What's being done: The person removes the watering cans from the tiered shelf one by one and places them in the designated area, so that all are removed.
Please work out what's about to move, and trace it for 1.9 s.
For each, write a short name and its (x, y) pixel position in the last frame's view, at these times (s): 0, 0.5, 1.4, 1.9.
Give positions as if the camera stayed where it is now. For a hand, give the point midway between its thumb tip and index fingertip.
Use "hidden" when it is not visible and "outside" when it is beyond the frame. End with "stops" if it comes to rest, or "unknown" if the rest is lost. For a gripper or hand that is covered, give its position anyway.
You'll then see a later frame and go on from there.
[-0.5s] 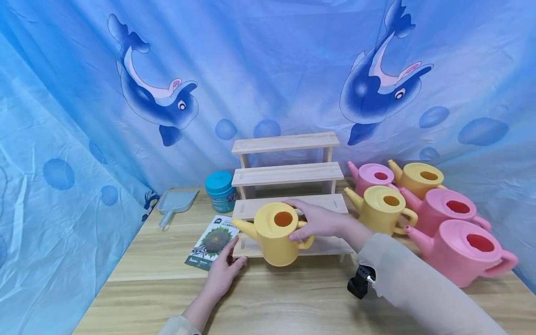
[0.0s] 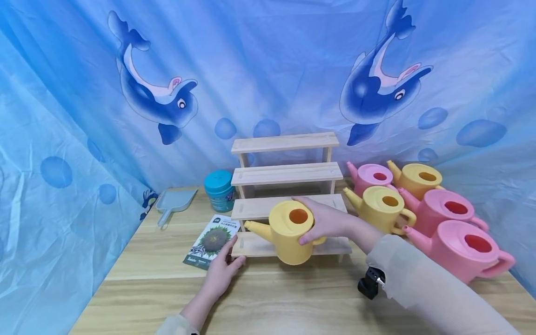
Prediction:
yellow watering can: (291, 233) (315, 229) (383, 229) hidden
right hand: (291, 219) (314, 214) (386, 211) unknown

